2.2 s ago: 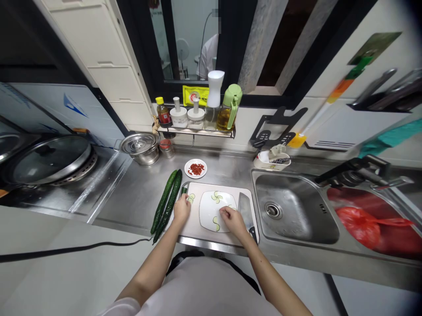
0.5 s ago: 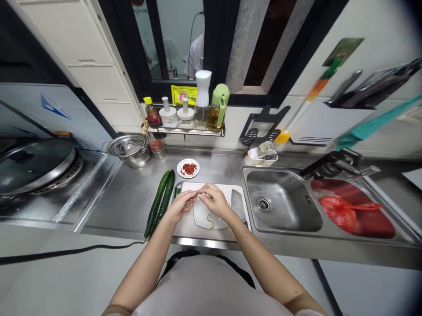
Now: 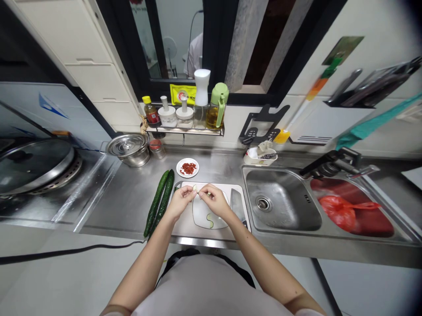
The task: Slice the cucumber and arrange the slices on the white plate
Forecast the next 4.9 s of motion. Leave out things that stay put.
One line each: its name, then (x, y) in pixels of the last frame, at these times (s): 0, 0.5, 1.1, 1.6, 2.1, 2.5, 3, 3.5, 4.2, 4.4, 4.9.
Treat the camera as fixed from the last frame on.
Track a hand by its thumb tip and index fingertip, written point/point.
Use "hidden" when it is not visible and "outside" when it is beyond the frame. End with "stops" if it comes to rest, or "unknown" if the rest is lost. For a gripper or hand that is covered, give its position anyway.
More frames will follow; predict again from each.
thin cucumber slice: (196, 190) (199, 191) (200, 193) (205, 196) (208, 216) (210, 222) stops
left hand: (199, 191)/(195, 193) (200, 191)/(198, 192) (201, 193)/(198, 190) (204, 199)/(201, 198) (204, 214)/(204, 213) (206, 220)/(206, 221) (206, 220)/(207, 221) (205, 220)/(205, 220) (209, 217)/(206, 218) stops
right hand: (200, 192)/(200, 196) (202, 192)/(203, 197) (201, 193)/(205, 197) (205, 198)/(207, 200) (212, 211)/(211, 212) (214, 217)/(212, 218) (214, 216)/(213, 219) (214, 217)/(213, 218) (218, 217)/(218, 218) stops

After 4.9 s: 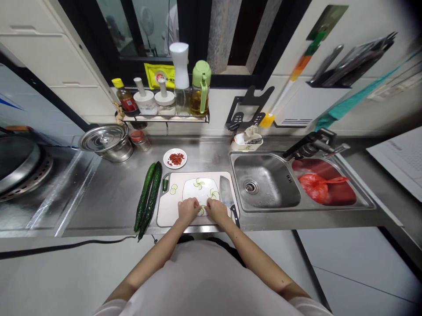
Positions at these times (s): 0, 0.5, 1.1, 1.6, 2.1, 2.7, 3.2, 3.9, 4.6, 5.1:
thin cucumber slice: (172, 191) (172, 191) (172, 191) (173, 190) (184, 190) (193, 182) (191, 182) (188, 178) (189, 185) (188, 191)
left hand: (200, 205)/(197, 207) (200, 205)/(197, 207) (177, 192)/(175, 191) (173, 191)/(172, 189) (186, 186)/(184, 183) (187, 174)/(192, 189) (193, 177)/(191, 182) (193, 179)/(189, 178) (190, 184)/(186, 178) (188, 192)/(187, 186)
right hand: (207, 206)/(209, 206) (206, 208)/(207, 209) (209, 199)/(211, 203) (208, 198)/(209, 202) (202, 189)/(202, 190) (196, 180)/(196, 182) (196, 181)/(192, 181) (193, 180)/(192, 182) (191, 185)/(193, 188) (190, 193)/(191, 195)

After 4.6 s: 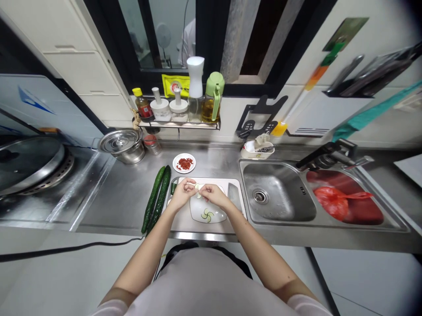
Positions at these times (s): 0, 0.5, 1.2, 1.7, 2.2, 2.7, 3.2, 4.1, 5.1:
thin cucumber slice: (198, 191) (196, 197) stops
left hand: (199, 190)/(195, 183) (196, 198)/(195, 191) (193, 199)/(197, 194) (193, 198)/(195, 194) (193, 198)/(195, 194) (194, 198)/(195, 195) (194, 198)/(195, 195) (194, 197)/(195, 194) (180, 193)/(178, 189)
right hand: (199, 191)/(201, 194) (198, 199)/(199, 201) (197, 199)/(198, 201) (199, 199)/(199, 199) (198, 202)/(198, 202) (199, 202)/(198, 201) (199, 202)/(198, 201) (199, 202)/(198, 201) (234, 191)/(233, 192)

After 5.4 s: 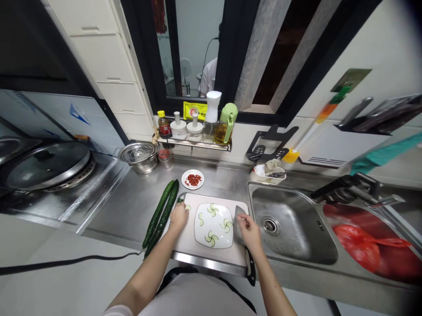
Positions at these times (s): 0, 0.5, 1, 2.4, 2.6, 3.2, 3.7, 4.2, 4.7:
thin cucumber slice: (188, 208) (190, 206) (209, 199) (209, 193) (209, 192) (207, 193) (203, 211) (200, 218) (200, 219)
left hand: (186, 209)/(185, 207) (191, 206)/(190, 205) (209, 201)/(205, 195) (214, 196)/(208, 184) (213, 195)/(209, 182) (210, 196)/(208, 186) (202, 208)/(200, 206) (195, 217)/(196, 216) (195, 218)/(196, 216)
right hand: (239, 216)/(237, 217) (234, 215)/(233, 217) (214, 200)/(212, 199) (214, 198)/(213, 201) (214, 197)/(213, 200) (210, 196)/(211, 200) (206, 208)/(207, 209) (204, 216)/(202, 216) (203, 217)/(203, 216)

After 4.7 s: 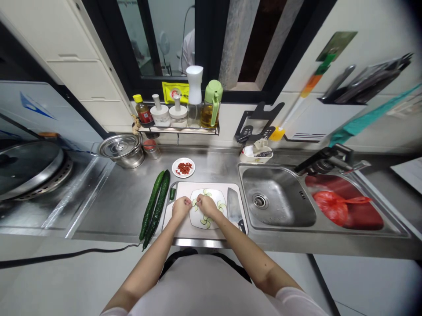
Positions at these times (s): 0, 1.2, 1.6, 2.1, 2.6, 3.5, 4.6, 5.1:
right hand: (198, 202)/(197, 202) (198, 202)/(197, 202) (198, 202)/(197, 202) (198, 200)/(198, 201) (198, 201)/(198, 201) (200, 201)/(200, 202) (223, 195)/(221, 194) (232, 199)/(230, 198)

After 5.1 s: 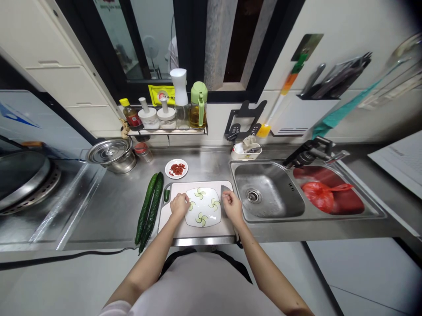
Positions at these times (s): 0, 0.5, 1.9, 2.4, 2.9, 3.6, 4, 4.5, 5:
small red chili piece: hidden hidden hidden (180, 164) (203, 176) (200, 192) stops
left hand: (187, 203)/(187, 201) (177, 188)/(176, 188) (173, 209)/(171, 212) (171, 207)/(170, 210) (179, 202)/(178, 203) (198, 191)/(197, 191) stops
right hand: (224, 195)/(222, 194) (229, 193)/(227, 193) (182, 165)/(179, 166) (180, 164)/(179, 166) (203, 175)/(202, 177) (203, 190)/(202, 193) stops

